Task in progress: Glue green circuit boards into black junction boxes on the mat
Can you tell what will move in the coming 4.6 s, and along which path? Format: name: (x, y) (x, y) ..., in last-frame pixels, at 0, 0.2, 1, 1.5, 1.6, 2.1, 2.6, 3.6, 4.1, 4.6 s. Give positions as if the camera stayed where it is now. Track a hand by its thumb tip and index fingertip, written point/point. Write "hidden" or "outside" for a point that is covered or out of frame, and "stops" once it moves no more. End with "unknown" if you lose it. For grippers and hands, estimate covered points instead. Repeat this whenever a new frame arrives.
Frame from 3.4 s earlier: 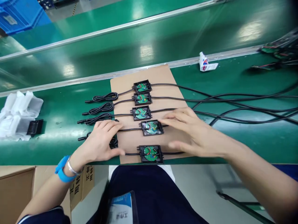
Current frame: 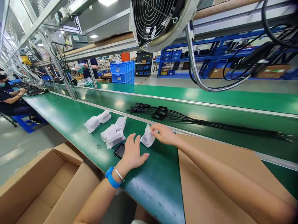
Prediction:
white wrapping sheet: (148, 136) (146, 134) (166, 129) (183, 125) (184, 131) (169, 135) (177, 122) (172, 162) (183, 120) (172, 117)
white wrapping sheet: (115, 139) (115, 139) (115, 139) (128, 138) (130, 135) (140, 128) (155, 118) hidden hidden hidden
white wrapping sheet: (121, 123) (121, 123) (121, 123) (121, 123) (121, 123) (121, 123) (123, 121) (139, 153) (150, 107) hidden
left hand: (146, 154)/(139, 136) (154, 151)/(142, 131) (164, 164)/(163, 155) (123, 144)/(119, 137) (128, 145)/(124, 136) (134, 143)/(134, 131) (126, 128)/(125, 121) (155, 175)/(144, 157) (151, 167)/(145, 154) (145, 165)/(140, 151)

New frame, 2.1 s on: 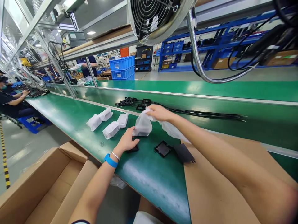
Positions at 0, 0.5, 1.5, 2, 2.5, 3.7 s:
white wrapping sheet: (172, 129) (179, 116) (175, 155) (185, 114) (174, 111) (143, 127)
white wrapping sheet: (142, 124) (157, 114) hidden hidden hidden hidden
white wrapping sheet: (122, 120) (125, 118) (143, 148) (151, 102) hidden hidden
white wrapping sheet: (111, 129) (111, 129) (111, 129) (111, 129) (111, 129) (101, 103)
left hand: (137, 140)/(136, 128) (129, 125)/(127, 119) (159, 169)/(148, 153) (155, 162)/(148, 150) (149, 160)/(143, 147) (118, 133)/(111, 128)
right hand: (144, 114)/(148, 116) (178, 53)/(186, 64) (150, 135)/(149, 138) (154, 65)/(160, 67) (143, 67)/(136, 72) (102, 74)/(104, 75)

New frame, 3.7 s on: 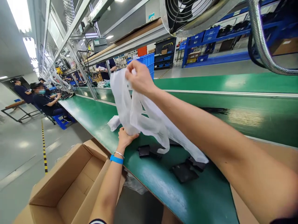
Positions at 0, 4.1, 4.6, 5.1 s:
black junction box shell: (231, 169) (231, 169) (231, 169) (224, 162)

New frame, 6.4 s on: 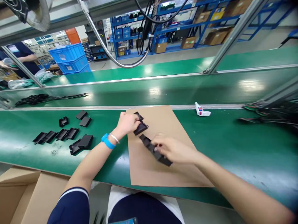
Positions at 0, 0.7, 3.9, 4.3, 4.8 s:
black junction box shell: (162, 157) (160, 165) hidden hidden hidden
black junction box shell: (147, 142) (154, 150) hidden hidden hidden
black junction box shell: (140, 128) (153, 132) stops
black junction box shell: (138, 116) (153, 121) stops
black junction box shell: (86, 141) (88, 143) (149, 161) stops
bunch of green circuit boards with cables: hidden hidden (270, 106) hidden (278, 109)
left hand: (138, 122)/(135, 125) (97, 143)/(91, 134) (297, 97)/(285, 102) unknown
right hand: (154, 147)/(154, 151) (153, 155)/(149, 144) (276, 214)/(263, 178) outside (280, 146)/(284, 136)

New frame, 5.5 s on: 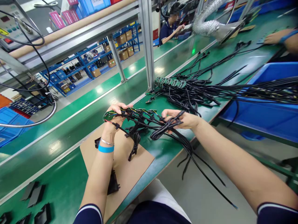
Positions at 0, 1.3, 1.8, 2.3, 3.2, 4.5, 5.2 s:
bunch of green circuit boards with cables: (137, 117) (95, 99) (41, 128) (98, 178) (104, 178) stops
round green circuit board with cable: hidden hidden hidden hidden (112, 162) (100, 145) (100, 145)
round green circuit board with cable: hidden hidden hidden hidden (119, 169) (118, 169) (109, 150)
left hand: (125, 116)/(119, 115) (104, 121)/(126, 113) (95, 164)/(105, 152) outside/(66, 189) (95, 180)/(98, 183) (103, 185)/(103, 183) (94, 158)/(95, 160)

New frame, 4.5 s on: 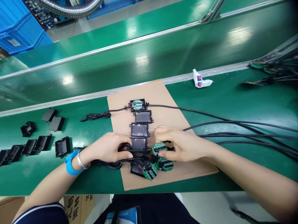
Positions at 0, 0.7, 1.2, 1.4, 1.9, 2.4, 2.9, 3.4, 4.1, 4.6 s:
round green circuit board with cable: (159, 149) (144, 116) (141, 117) (140, 119) (142, 117) stops
round green circuit board with cable: hidden (166, 163) (166, 163) (166, 163) (166, 163) (163, 153) (176, 148) (152, 135) (137, 127) (129, 125)
left hand: (133, 157)/(130, 152) (121, 115)/(119, 118) (108, 120)/(112, 118) (111, 120)/(113, 117) (128, 141)/(125, 129) (120, 141)/(125, 131) (118, 142)/(125, 130) (105, 129)/(108, 123) (104, 127)/(99, 119) (95, 126)/(91, 121)
right hand: (161, 154)/(165, 152) (153, 117)/(153, 114) (153, 117)/(150, 114) (151, 118)/(150, 118) (155, 150)/(158, 143) (159, 153)/(153, 150) (175, 142)/(173, 142) (154, 142)/(149, 126) (151, 132)/(146, 129) (139, 133)/(135, 127)

